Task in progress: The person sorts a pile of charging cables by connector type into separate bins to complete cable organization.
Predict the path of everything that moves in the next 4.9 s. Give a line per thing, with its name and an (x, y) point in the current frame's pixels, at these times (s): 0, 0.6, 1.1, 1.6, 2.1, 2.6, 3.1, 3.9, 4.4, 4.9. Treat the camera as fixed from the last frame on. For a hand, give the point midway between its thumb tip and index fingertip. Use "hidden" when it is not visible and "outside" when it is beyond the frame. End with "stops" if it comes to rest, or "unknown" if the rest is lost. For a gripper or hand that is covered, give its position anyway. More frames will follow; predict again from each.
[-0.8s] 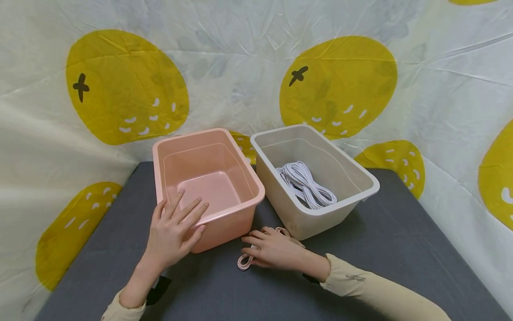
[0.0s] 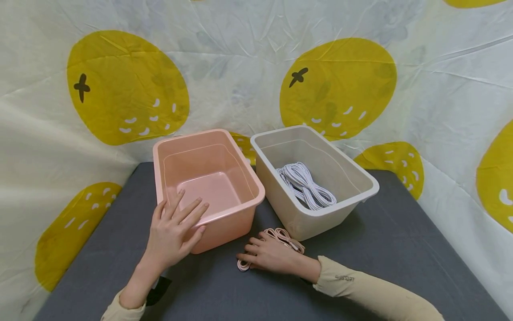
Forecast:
pink coiled charging cable: (245, 263) (244, 266) (244, 265) (245, 254) (248, 229) (245, 192) (228, 167) (202, 149) (202, 191) (202, 191)
right hand: (247, 263) (247, 264) (246, 264) (249, 250) (252, 226) (249, 190) (232, 168) (205, 148) (205, 148) (216, 146)

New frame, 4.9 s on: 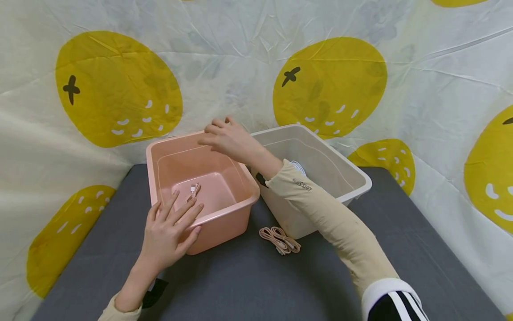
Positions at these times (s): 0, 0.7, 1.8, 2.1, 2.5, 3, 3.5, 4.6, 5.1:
pink coiled charging cable: (273, 242) (273, 242) (273, 242) (273, 242) (273, 242) (273, 242) (263, 237) (261, 239) (260, 239)
right hand: (209, 147) (228, 156) (270, 201) (271, 218) (267, 232) (264, 230) (265, 233) (265, 238) (264, 238)

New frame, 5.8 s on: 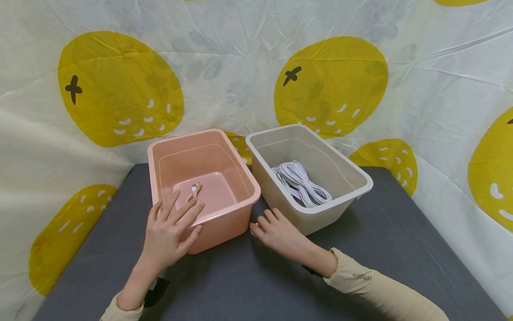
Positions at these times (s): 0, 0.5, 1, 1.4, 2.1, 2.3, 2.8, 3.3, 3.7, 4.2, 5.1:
pink coiled charging cable: (254, 232) (255, 215) (254, 208) (256, 192) (242, 160) (232, 150) (210, 144) (199, 138) (194, 150) (199, 162) (225, 190)
right hand: (258, 230) (261, 212) (263, 204) (265, 188) (246, 157) (237, 152) (214, 146) (203, 139) (200, 142) (201, 141) (220, 145)

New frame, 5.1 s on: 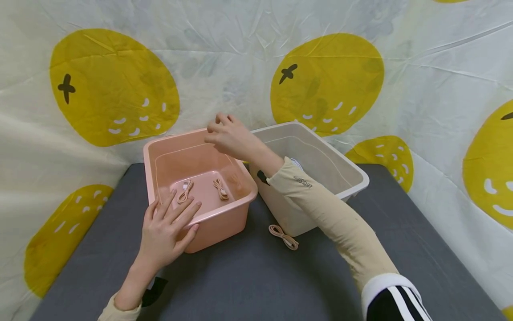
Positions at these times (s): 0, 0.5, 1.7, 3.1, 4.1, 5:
right hand: (216, 144) (228, 148) (272, 190) (272, 227) (273, 234) (272, 241)

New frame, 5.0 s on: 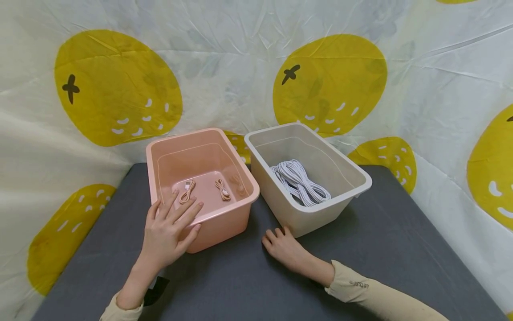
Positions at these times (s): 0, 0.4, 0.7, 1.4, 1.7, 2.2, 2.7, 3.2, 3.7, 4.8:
pink coiled charging cable: hidden hidden hidden hidden hidden hidden (286, 155) (260, 133) (232, 125) (208, 185)
right hand: (273, 242) (274, 240) (273, 237) (270, 225) (266, 212) (268, 189) (256, 164) (231, 143) (208, 140) (212, 149)

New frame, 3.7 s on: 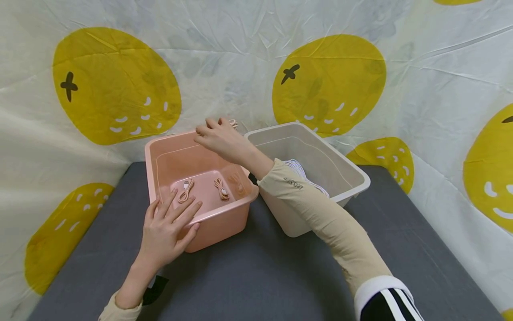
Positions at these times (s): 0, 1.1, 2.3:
pink coiled charging cable: (232, 124) (207, 184) (207, 184)
right hand: (207, 139) (212, 148) (261, 166)

